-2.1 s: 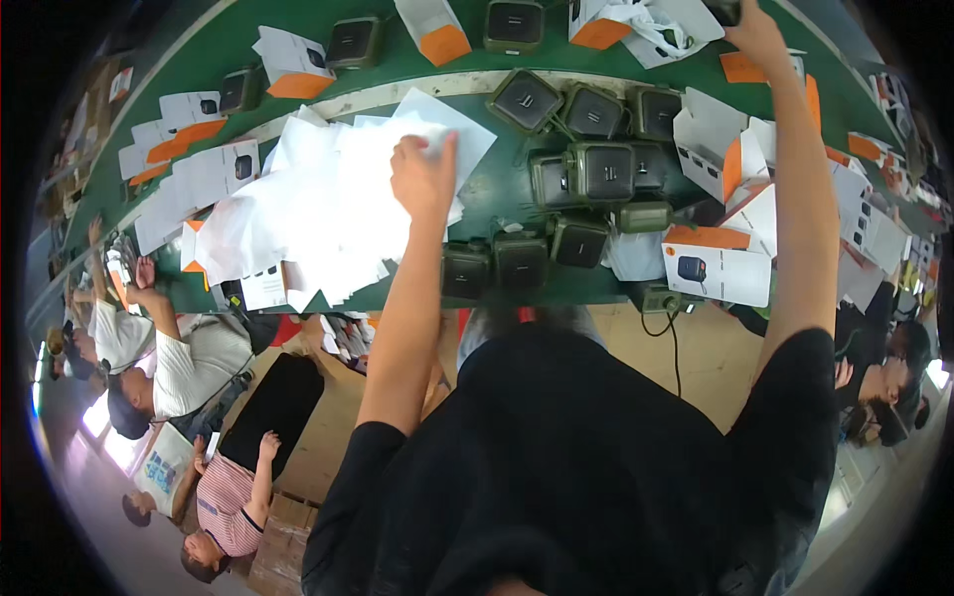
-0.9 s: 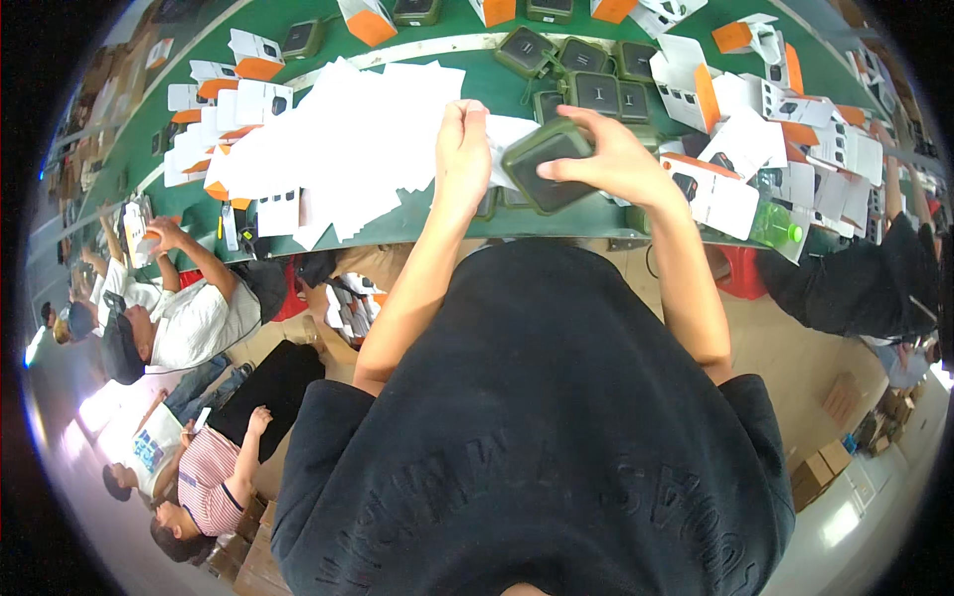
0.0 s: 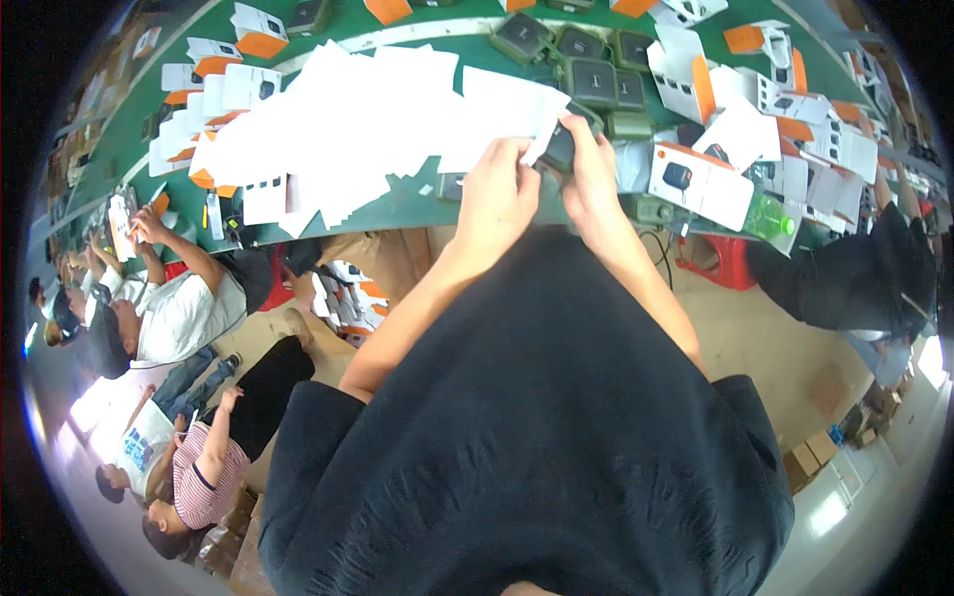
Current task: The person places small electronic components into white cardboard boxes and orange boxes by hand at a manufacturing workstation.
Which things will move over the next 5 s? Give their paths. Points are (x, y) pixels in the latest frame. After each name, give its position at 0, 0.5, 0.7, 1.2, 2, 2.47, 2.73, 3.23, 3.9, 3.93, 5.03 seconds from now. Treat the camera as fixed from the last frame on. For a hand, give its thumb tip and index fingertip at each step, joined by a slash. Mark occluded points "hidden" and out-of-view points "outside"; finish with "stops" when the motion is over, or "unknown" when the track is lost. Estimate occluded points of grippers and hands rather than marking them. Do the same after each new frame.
olive green speaker: (569, 139) (560, 133) (534, 111) (558, 146) (538, 124) (522, 143) (541, 126) hidden hidden hidden hidden
white foam pouch: (504, 119) (495, 127) (508, 167) (497, 102) (514, 116) (514, 147) (538, 121) (544, 134) (595, 77) (597, 83) outside
left hand: (525, 168)/(526, 149) (517, 131)/(518, 129) (576, 181)/(570, 171) (485, 112)/(483, 109) (552, 133)/(522, 139) (523, 131)/(523, 124) (514, 115)/(504, 126) (576, 109)/(571, 108) (626, 89)/(609, 98) (641, 99)/(623, 106) outside
right hand: (562, 124)/(564, 120) (559, 131)/(563, 99) (551, 129)/(545, 97) (562, 142)/(544, 103) (585, 101)/(571, 103) (545, 120)/(536, 138) (588, 109)/(585, 113) (578, 104)/(559, 125) (620, 123)/(626, 91) (616, 124)/(630, 83) outside

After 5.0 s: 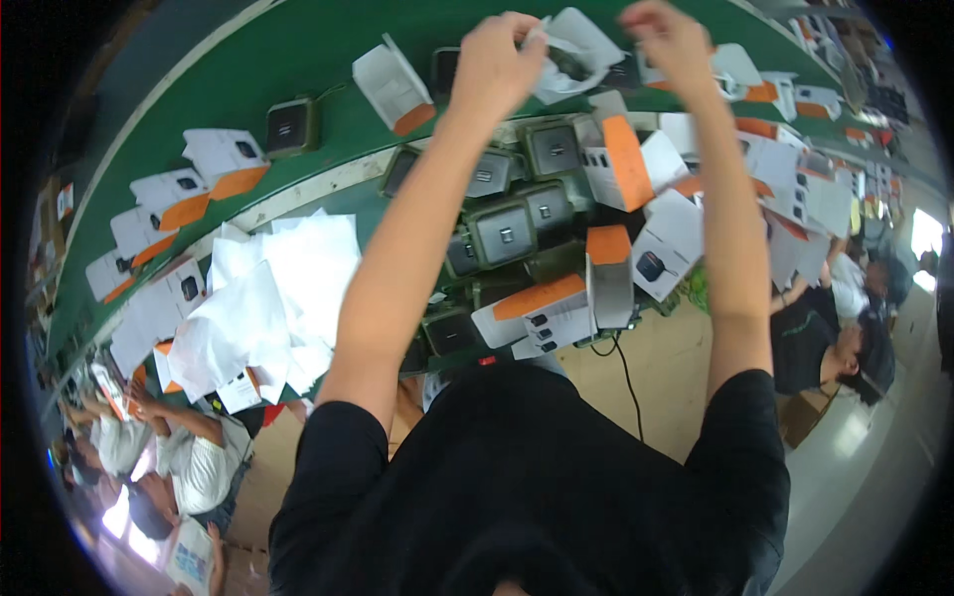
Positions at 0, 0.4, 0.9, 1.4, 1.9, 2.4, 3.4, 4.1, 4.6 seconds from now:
olive green speaker: (623, 72) (670, 79) (756, 104) (538, 279) (536, 295) (499, 293) (492, 289) (459, 286) (445, 302)
white foam pouch: (566, 67) (619, 66) stops
white foam pouch: hidden hidden (347, 237) (424, 326) (437, 341) (409, 353) (421, 326) (415, 299) (444, 305)
white and orange box: (577, 52) (614, 70) stops
left hand: (541, 35)/(536, 39) (345, 282)/(335, 283) (353, 240)/(353, 236) (413, 311)/(418, 322) (411, 335)/(419, 323) (362, 344)/(373, 341) (452, 364)/(447, 351) (463, 323)/(432, 293) (428, 297)/(425, 308)
right hand: (629, 38)/(619, 26) (657, 81)/(650, 30) (783, 122)/(750, 88) (565, 298)/(534, 265) (591, 314)/(535, 255) (515, 306)/(491, 277) (462, 339)/(500, 276) (488, 302)/(484, 277) (498, 285)/(488, 269)

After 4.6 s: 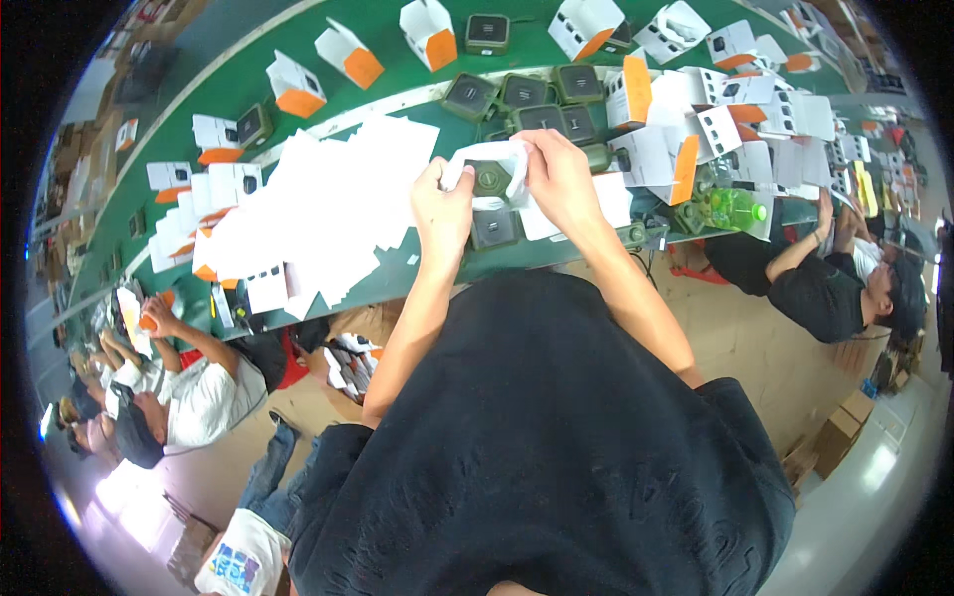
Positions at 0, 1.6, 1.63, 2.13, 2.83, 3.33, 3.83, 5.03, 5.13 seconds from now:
olive green speaker: (617, 36) (617, 36) (617, 36) (617, 36) (617, 36) (659, 40) (702, 49) (489, 159) (496, 165)
white foam pouch: (489, 164) (602, 23) (598, 25) (624, 35) (611, 29) (664, 31) stops
white foam pouch: hidden hidden hidden hidden hidden hidden (416, 146) (486, 185) (473, 181)
white and orange box: (584, 27) (611, 19) (608, 21) (621, 27) (615, 20) (662, 32) stops
left hand: (475, 164)/(471, 178) (597, 13)/(584, 14) (597, 12)/(580, 11) (633, 25)/(595, 3) (625, 34)/outside (402, 202)/(400, 204) (421, 150)/(417, 155) (496, 168)/(490, 169) (498, 168)/(492, 159)
right hand: (534, 154)/(525, 142) (625, 30)/(628, 12) (620, 32)/(620, 12) (641, 42)/(638, 33) (654, 48)/(654, 33) (694, 62)/(678, 40) (723, 66)/(735, 62) (518, 152)/(507, 154) (520, 150)/(510, 155)

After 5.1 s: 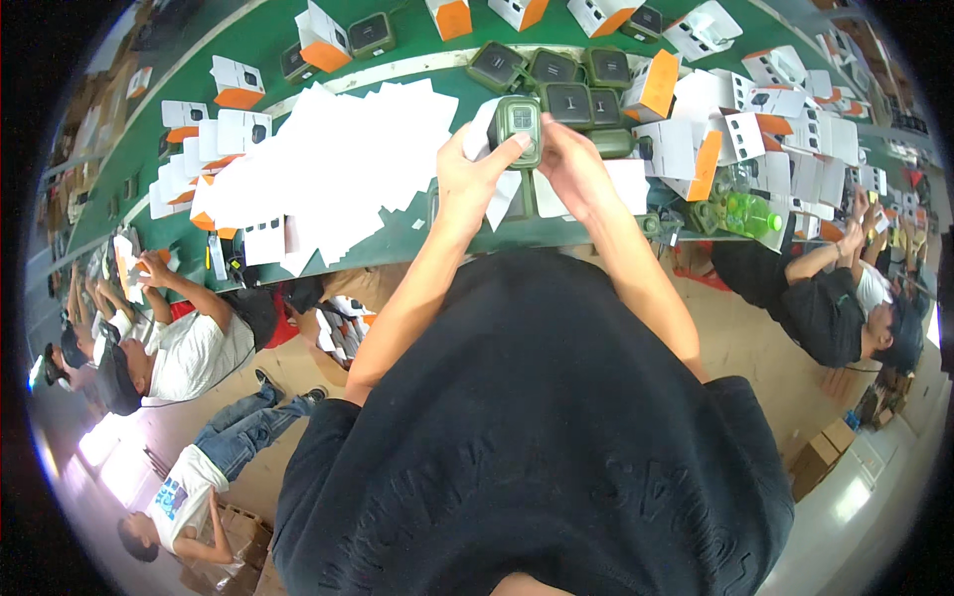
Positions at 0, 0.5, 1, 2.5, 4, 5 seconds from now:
olive green speaker: (517, 131) (541, 135) hidden hidden hidden hidden
olive green speaker: (642, 22) (642, 22) (642, 22) hidden (557, 144) (528, 138)
white foam pouch: (489, 149) (536, 124) (643, 65) (687, 24) stops
left hand: (520, 133)/(515, 125) (530, 129)/(525, 134) (705, 101)/(683, 97) (387, 175)/(383, 181) (521, 170)/(513, 177) (532, 155)/(508, 150)
right hand: (544, 120)/(532, 125) (561, 147)/(557, 122) (648, 100)/(670, 61) (712, 42)/(707, 12) (543, 139)/(553, 126) (552, 136)/(551, 109)

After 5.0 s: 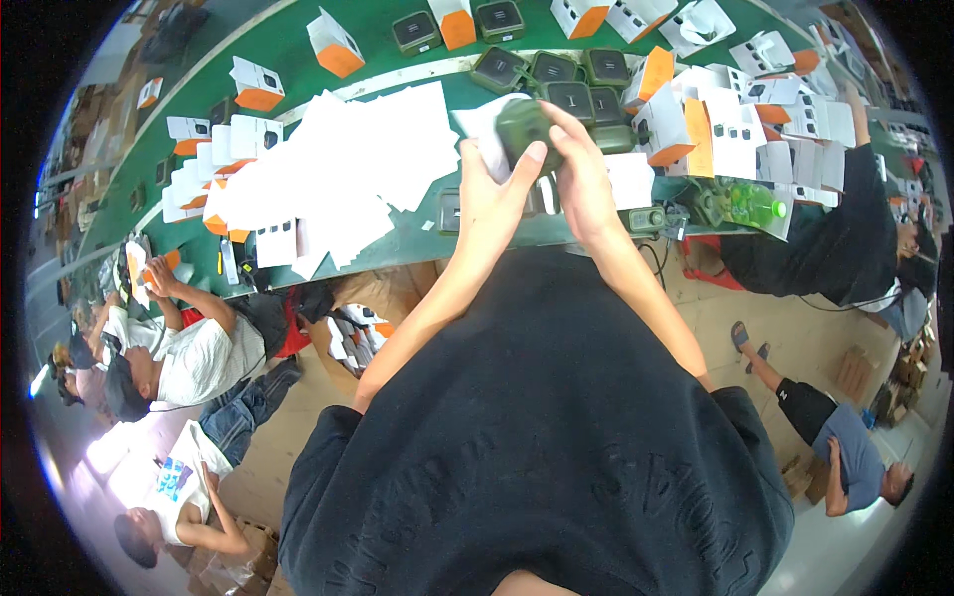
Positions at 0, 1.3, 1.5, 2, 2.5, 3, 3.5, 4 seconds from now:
olive green speaker: (499, 19) (499, 19) (499, 19) (499, 19) (539, 27) (629, 26) (577, 119) (528, 141)
white foam pouch: (484, 127) (674, 9) outside (593, 5) hidden hidden hidden hidden
white foam pouch: hidden hidden hidden hidden (411, 147) (455, 139) (487, 123) (495, 180)
white and orange box: (581, 15) (581, 15) (602, 18) outside outside (700, 11) stops
left hand: (532, 149)/(510, 147) outside outside outside (414, 145)/(401, 147) (434, 144)/(436, 138) (471, 132)/(468, 131) (480, 145)/(470, 136)
right hand: (550, 131)/(548, 106) (667, 33)/(681, 6) outside (614, 22)/(602, 3) (577, 34)/(557, 13) (635, 52)/(650, 11) (591, 117)/(588, 114) (538, 131)/(529, 124)

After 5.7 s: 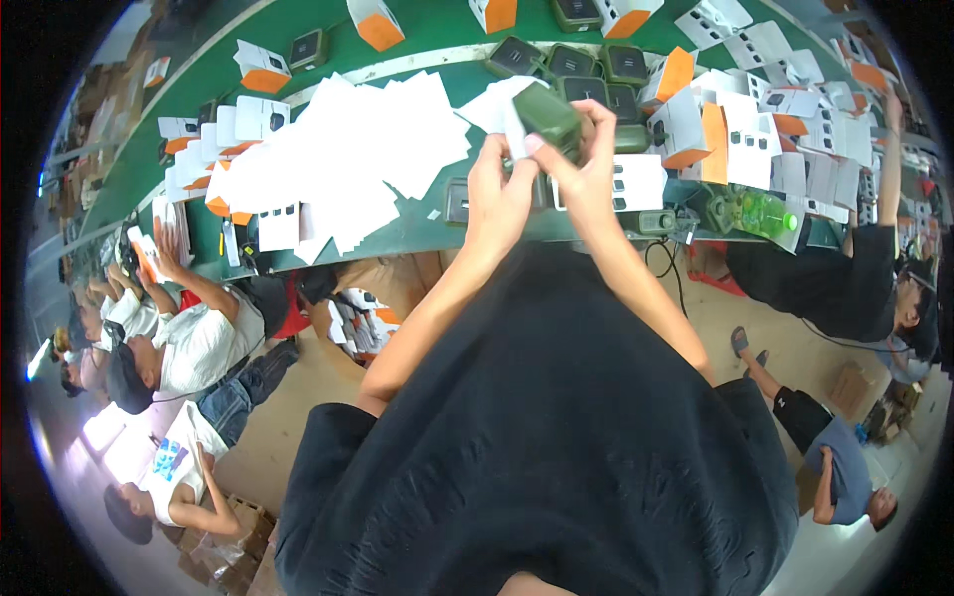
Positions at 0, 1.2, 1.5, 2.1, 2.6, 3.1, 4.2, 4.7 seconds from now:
olive green speaker: (546, 122) (545, 132) (528, 139) hidden hidden hidden hidden hidden
olive green speaker: (577, 12) (577, 12) (577, 12) (577, 12) (577, 12) outside (611, 89) (562, 105)
white foam pouch: (498, 110) (521, 90) (520, 118) outside outside outside stops
white foam pouch: hidden hidden hidden hidden hidden hidden (477, 125) (494, 81)
white and orange box: (493, 13) (493, 13) (493, 13) (493, 13) outside outside stops
left hand: (536, 154)/(526, 150) (554, 125)/(523, 128) (514, 125)/(498, 135) outside outside (435, 118)/(435, 115) (484, 136)/(473, 126) (485, 108)/(490, 110)
right hand: (539, 134)/(572, 103) (557, 78)/(573, 102) (555, 107)/(557, 117) (617, 21)/outside (573, 21)/outside (666, 42)/(641, 17) (643, 120)/(650, 98) (560, 115)/(555, 110)

